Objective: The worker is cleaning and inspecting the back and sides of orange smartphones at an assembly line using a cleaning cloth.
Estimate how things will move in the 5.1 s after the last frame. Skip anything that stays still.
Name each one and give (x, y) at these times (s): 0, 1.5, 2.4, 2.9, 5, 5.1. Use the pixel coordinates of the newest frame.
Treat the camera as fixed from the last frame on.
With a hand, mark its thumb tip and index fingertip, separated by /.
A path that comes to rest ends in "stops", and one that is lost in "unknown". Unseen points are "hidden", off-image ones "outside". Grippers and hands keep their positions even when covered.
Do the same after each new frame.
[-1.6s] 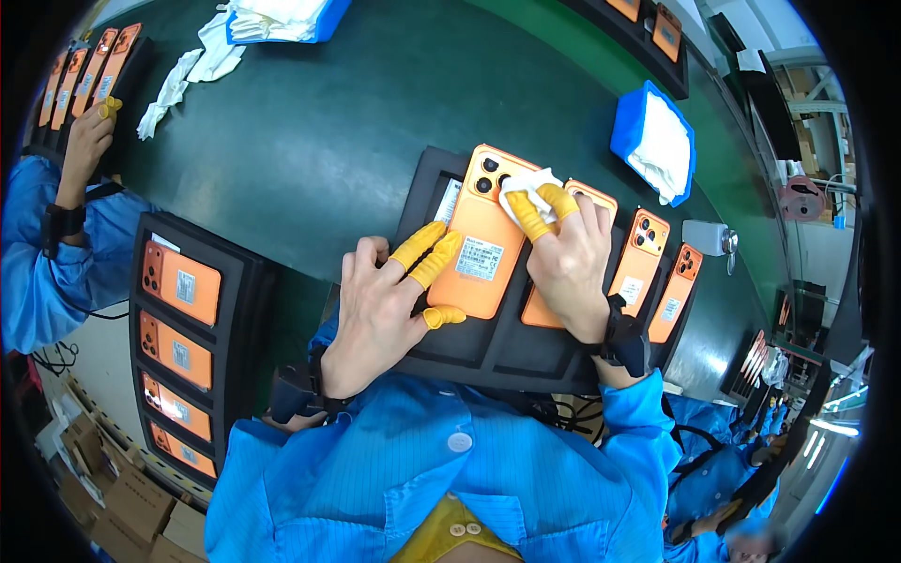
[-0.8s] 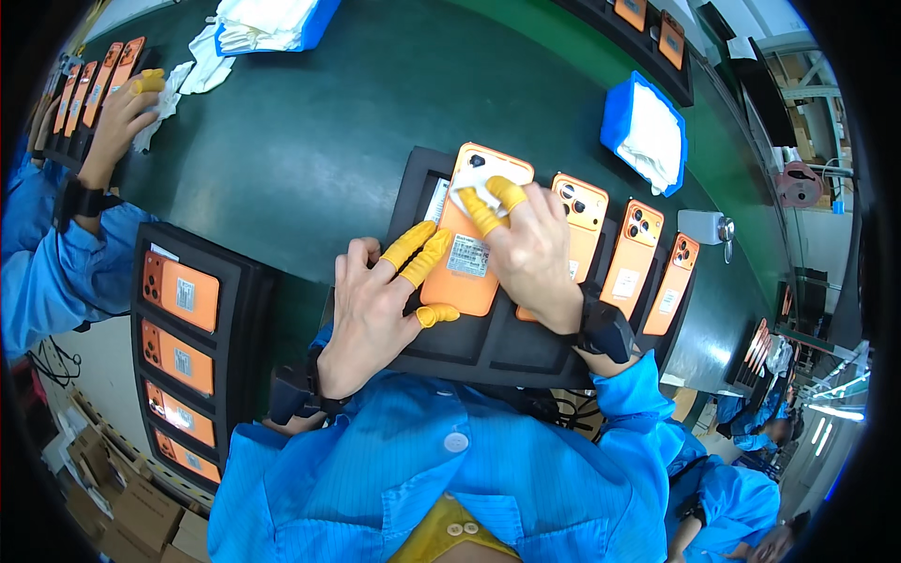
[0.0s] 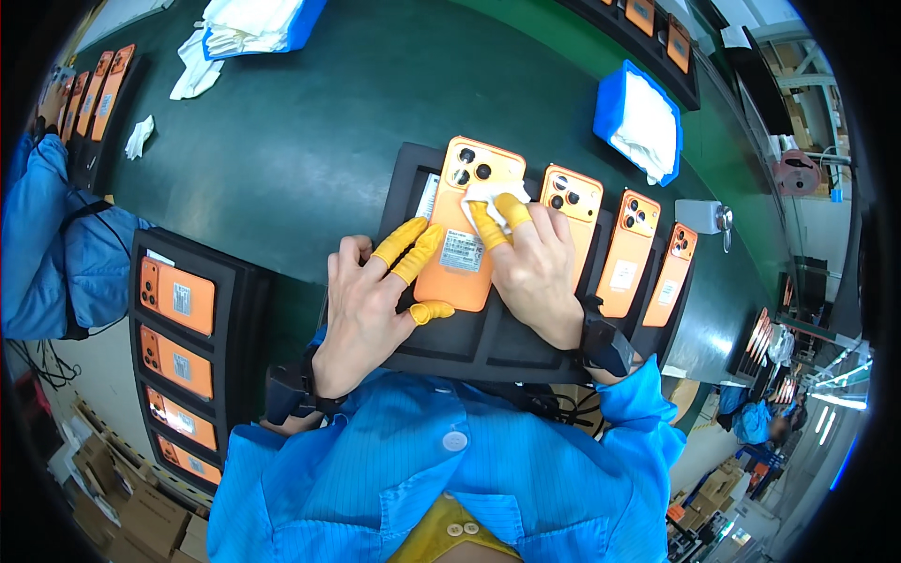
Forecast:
white cleaning cloth: (493, 201) (527, 269) (522, 288) (328, 184) (306, 201) (306, 201)
white cleaning cloth: hidden hidden hidden (649, 123) (565, 295) (565, 298)
left hand: (442, 313)/(430, 238) (443, 296)/(453, 242) (485, 278)/(495, 255) (291, 183)/(301, 159) (520, 259)/(553, 251) (527, 258)/(563, 257)
right hand: (497, 249)/(490, 219) (546, 269)/(528, 250) (569, 276)/(546, 263) (666, 181)/(668, 158) (642, 244)/(616, 222) (630, 260)/(604, 236)

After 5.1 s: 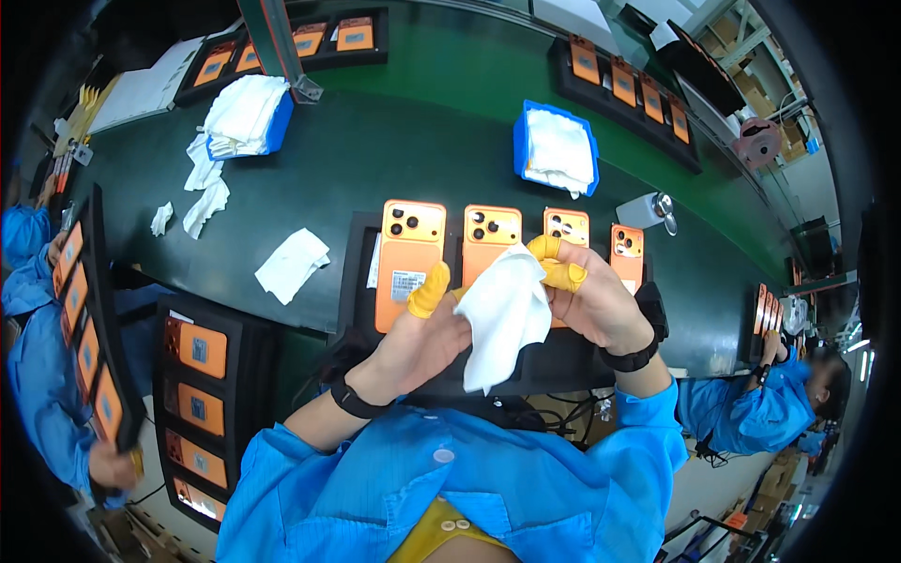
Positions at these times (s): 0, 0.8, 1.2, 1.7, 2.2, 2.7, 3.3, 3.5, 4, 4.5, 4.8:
white cleaning cloth: (503, 312) (481, 301) (490, 294) (479, 292) (424, 318) (429, 311) (442, 299) (445, 301) (462, 308) (525, 304) (675, 216)
left hand: (449, 280)/(488, 277) (427, 277)/(445, 273) (413, 307)/(431, 288) (412, 308)/(420, 278) (382, 314)/(395, 297) (388, 306)/(393, 285) (393, 302)/(372, 255) (405, 308)/(382, 256) (417, 333)/(421, 308) (457, 350)/(457, 340) (445, 365)/(449, 348)
right hand: (543, 262)/(519, 250) (522, 287)/(516, 241) (555, 260)/(549, 225) (551, 269)/(545, 226) (450, 333)/(432, 274) (461, 326)/(452, 266) (480, 299)/(483, 242) (484, 310)/(471, 266) (486, 330)/(479, 285) (532, 286)/(515, 270) (677, 230)/(683, 210)

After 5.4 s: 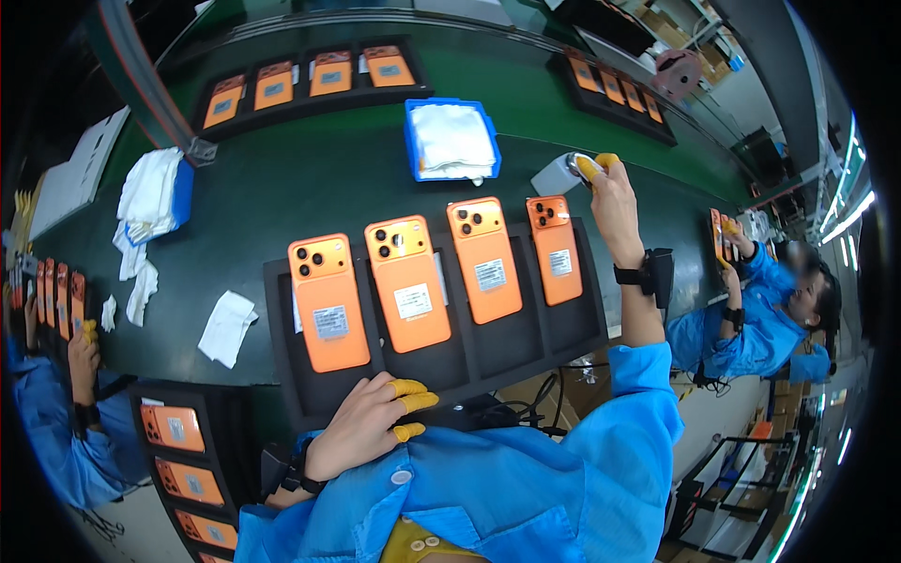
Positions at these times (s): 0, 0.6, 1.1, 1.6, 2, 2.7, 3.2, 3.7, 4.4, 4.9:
white cleaning cloth: (583, 166) (593, 164) (376, 226) (333, 250) (343, 247) (418, 219) (413, 237) (419, 231) (489, 221) (459, 227)
left hand: (419, 432)/(431, 401) (399, 405)/(398, 377) (333, 359)/(300, 317) (335, 358)/(309, 325) (335, 358)/(308, 326) (332, 361)/(308, 328) (327, 364)/(304, 330) (430, 400)/(427, 359) (397, 426)/(391, 410) (450, 377)/(451, 338)
right hand: (594, 182)/(590, 171) (612, 181)/(599, 162) (409, 244)/(383, 227) (357, 277)/(333, 262) (363, 278)/(340, 260) (440, 245)/(415, 226) (431, 270)/(425, 258) (439, 261)/(422, 244) (506, 246)/(488, 227) (473, 260)/(460, 242)

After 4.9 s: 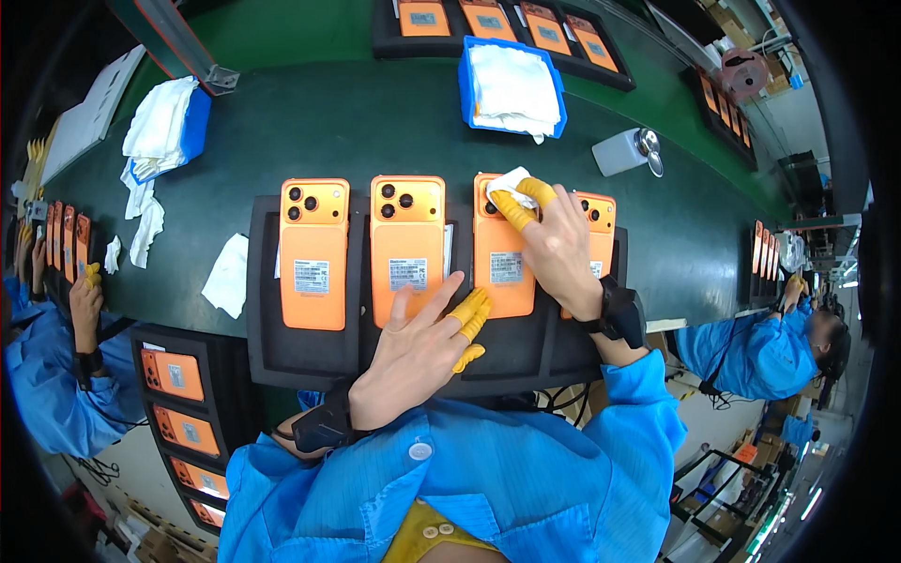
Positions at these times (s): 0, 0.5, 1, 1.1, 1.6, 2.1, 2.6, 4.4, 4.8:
white cleaning cloth: (510, 187) (526, 202) (519, 203) (549, 207) (590, 215) (588, 223) (601, 221) (611, 220) (605, 244)
left hand: (474, 351)/(483, 310) (467, 347)/(473, 313) (468, 343)/(473, 317) (475, 340)/(480, 314) (528, 353)/(537, 331) (533, 350)/(540, 330) (527, 353)/(544, 321) (519, 359)/(539, 326) (517, 362)/(534, 330)
right hand: (520, 226)/(508, 204) (530, 242)/(519, 215) (531, 243)/(519, 221) (554, 242)/(541, 220) (593, 247)/(583, 220) (589, 260)/(580, 233) (602, 254)/(594, 225) (609, 244)/(608, 219) (604, 271)/(601, 249)

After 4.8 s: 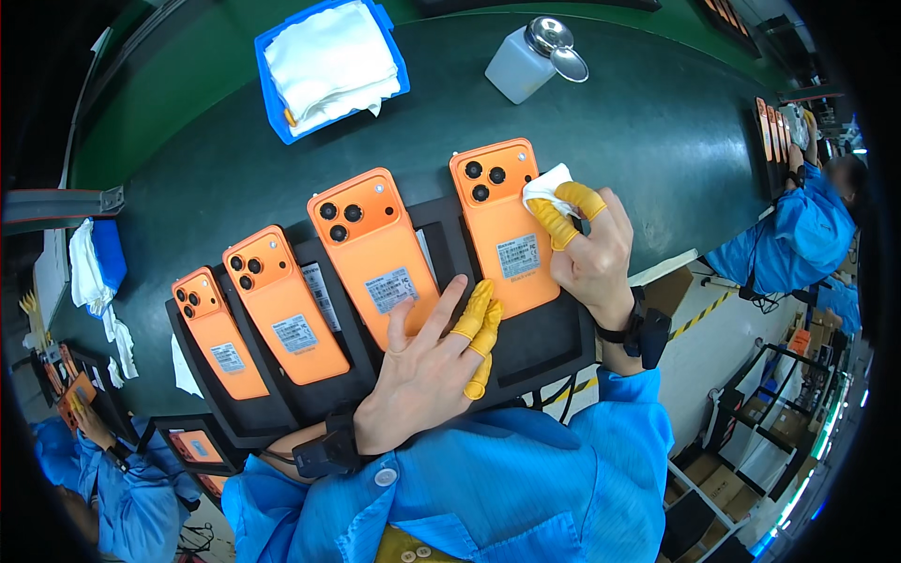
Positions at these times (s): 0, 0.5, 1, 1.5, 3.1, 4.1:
white cleaning cloth: (548, 190) (575, 180) (603, 169) (600, 161) (630, 148) (632, 152)
left hand: (474, 364)/(485, 322) (485, 363)/(498, 316) (483, 407)/(503, 377) (396, 402)/(402, 380) (197, 554)/(158, 507) (194, 385)/(189, 371)
right hand: (558, 225)/(540, 201) (592, 217)/(569, 175) (613, 188)/(600, 158) (610, 188)/(595, 153) (635, 174)/(623, 139) (641, 175)/(629, 141)

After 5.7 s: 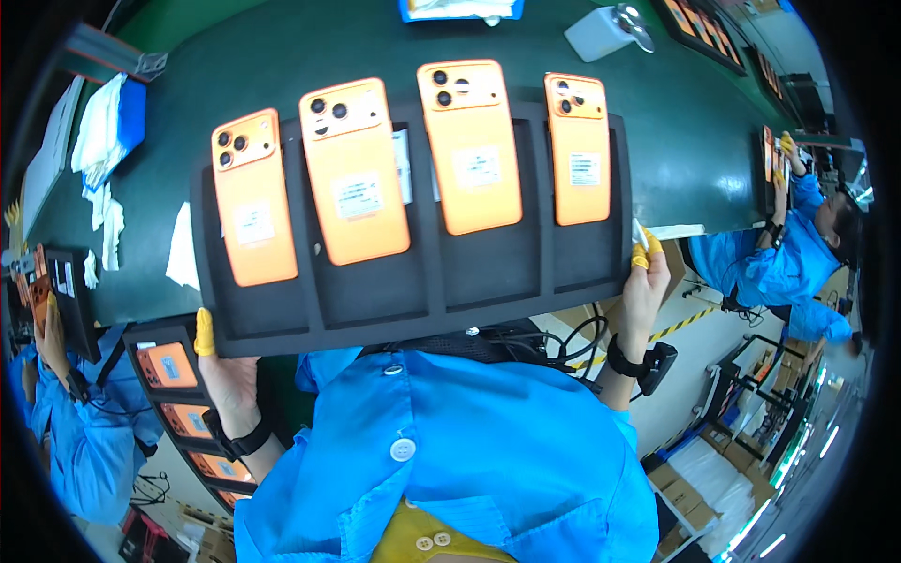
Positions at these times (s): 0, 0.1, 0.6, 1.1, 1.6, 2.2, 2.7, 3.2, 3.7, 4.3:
white cleaning cloth: (641, 235) (641, 236) (628, 239) (627, 242) (635, 253) (755, 160) outside outside hidden hidden
black tray of four orange phones: (425, 225) (425, 222) (397, 219) (394, 217) (404, 227) (516, 15) outside outside stops
black tray of four orange phones: (187, 412) (187, 412) (187, 412) (187, 412) (187, 412) (187, 412) (187, 412) (187, 412) (187, 412) (218, 407)
left hand: (197, 324)/(217, 298) (191, 322)/(206, 296) (167, 299)/(183, 284) (203, 283)/(209, 288) (212, 297)/(213, 297) (112, 155)/(130, 152) outside outside unknown
right hand: (637, 248)/(636, 225) (637, 248)/(636, 224) (626, 254)/(623, 231) (599, 250)/(609, 228) (599, 267)/(621, 235) (731, 160)/(738, 134) outside outside outside (223, 314)/(207, 284)

